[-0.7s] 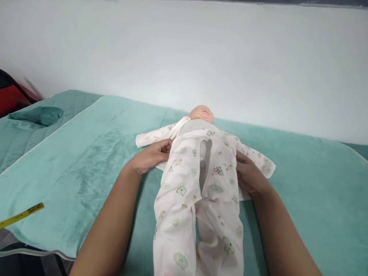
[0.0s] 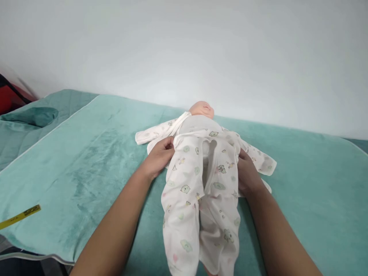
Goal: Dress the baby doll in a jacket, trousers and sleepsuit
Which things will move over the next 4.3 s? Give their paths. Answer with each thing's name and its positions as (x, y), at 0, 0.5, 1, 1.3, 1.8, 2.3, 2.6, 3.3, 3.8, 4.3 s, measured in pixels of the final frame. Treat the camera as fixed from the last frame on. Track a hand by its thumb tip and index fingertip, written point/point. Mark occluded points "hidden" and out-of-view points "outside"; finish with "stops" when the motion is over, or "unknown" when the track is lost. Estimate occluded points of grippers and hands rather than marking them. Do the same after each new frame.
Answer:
white printed baby trousers: (201, 195) (200, 199) (195, 199) (194, 200) (192, 202) (192, 192) (193, 190) (195, 191) (196, 191) (198, 193)
left hand: (181, 152)/(181, 149) (182, 152)/(178, 146) (175, 143)/(180, 142) (182, 147)/(181, 144) (181, 139)/(175, 141) (181, 129)/(179, 130) (177, 137)/(181, 137) (176, 151)/(176, 148) (182, 146)/(180, 146) (187, 158)/(187, 148)
right hand: (222, 155)/(221, 147) (219, 154)/(220, 150) (222, 156)/(221, 156) (221, 153)/(222, 154) (211, 150)/(217, 150) (215, 129)/(220, 134) (214, 133)/(216, 136) (221, 151)/(217, 149) (219, 153)/(214, 150) (220, 160)/(214, 148)

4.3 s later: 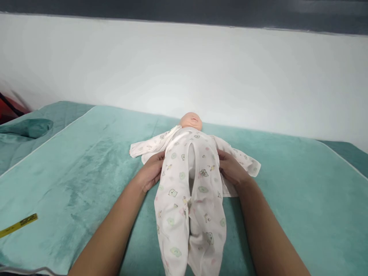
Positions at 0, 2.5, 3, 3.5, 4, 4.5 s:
white printed baby trousers: (189, 196) (178, 195) (185, 196) (183, 197) (181, 197) (182, 191)
white printed baby jacket: (227, 149) (225, 155) (225, 154) (222, 177) stops
left hand: (178, 164)/(179, 154) (166, 155)/(164, 155) (166, 152)/(163, 152) (165, 150)/(166, 146) (169, 137)/(171, 141) (169, 135)/(166, 140)
right hand: (208, 164)/(203, 153) (200, 158)/(197, 150) (200, 156)/(199, 150) (209, 149)/(204, 145) (203, 143)/(203, 147) (202, 138)/(206, 142)

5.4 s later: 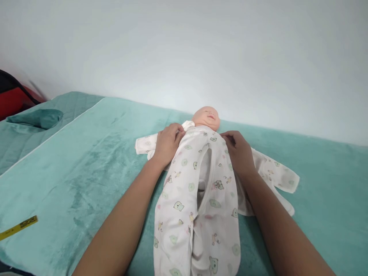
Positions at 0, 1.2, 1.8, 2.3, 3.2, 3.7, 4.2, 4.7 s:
white printed baby trousers: (197, 203) (200, 204) (207, 201) (211, 200) (210, 213) (205, 208) (205, 210) (205, 214)
white printed baby jacket: (259, 167) (259, 167) (259, 167) (259, 167) (181, 131) (182, 130) (242, 150) (246, 152)
left hand: (183, 132)/(184, 134) (175, 146)/(175, 152) (190, 150)/(193, 147) unknown
right hand: (224, 138)/(221, 138) (223, 138)/(220, 138) (226, 140)/(224, 132) (228, 139)/(225, 135) (225, 163)/(219, 157) (222, 163)/(216, 154) (222, 159)/(218, 159) (224, 161)/(218, 151)

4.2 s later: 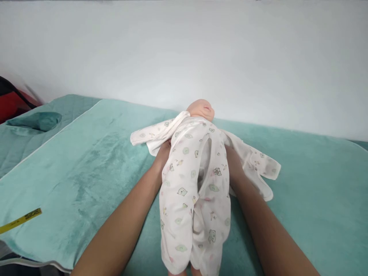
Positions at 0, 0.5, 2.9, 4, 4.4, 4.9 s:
white printed baby trousers: (195, 192) (195, 194) (198, 203) stops
white printed baby jacket: (230, 143) (233, 145) (238, 161) (193, 145) (194, 152) (202, 151)
left hand: (185, 143)/(185, 139) (186, 147)/(187, 140) (160, 180)/(167, 182) (150, 164)/(150, 162) (195, 176)/(199, 179) (199, 120)/(203, 118)
right hand: (213, 152)/(210, 152) (214, 153)/(210, 145) unknown

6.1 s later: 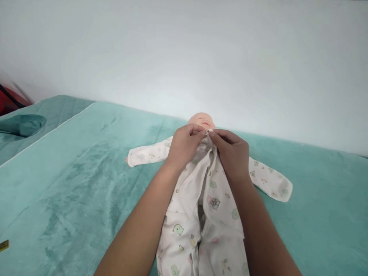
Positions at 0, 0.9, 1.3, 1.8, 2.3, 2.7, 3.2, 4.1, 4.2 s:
left hand: (206, 132)/(207, 135) (203, 133)/(202, 133) (201, 135)/(203, 133) (203, 139)/(205, 139) (213, 154)/(212, 157) (208, 151)/(209, 153) (207, 145)/(210, 147) (209, 144)/(207, 144) (209, 144)/(207, 144)
right hand: (211, 134)/(210, 133) (207, 139)/(203, 144) (209, 140)/(209, 135) (217, 139)/(221, 150) (218, 156)/(221, 165) (217, 154)/(217, 159) (218, 152)/(219, 160) (217, 147)/(217, 153) (216, 148)/(216, 153)

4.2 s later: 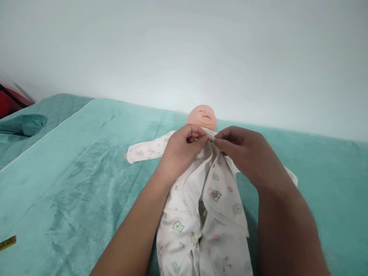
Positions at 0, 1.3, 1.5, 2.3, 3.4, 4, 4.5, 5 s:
left hand: (209, 138)/(207, 138) (206, 138)/(206, 135) (204, 138)/(207, 136) (202, 145)/(206, 137) (202, 141)/(206, 139) (201, 143)/(202, 139) (203, 141)/(195, 139) (206, 141)/(202, 136)
right hand: (216, 142)/(217, 148) (213, 146)/(207, 151) (208, 146)/(209, 147) (208, 145)/(209, 143) (210, 143)/(211, 140) (209, 145)/(210, 139) (210, 142)/(212, 141) (211, 141)/(211, 141)

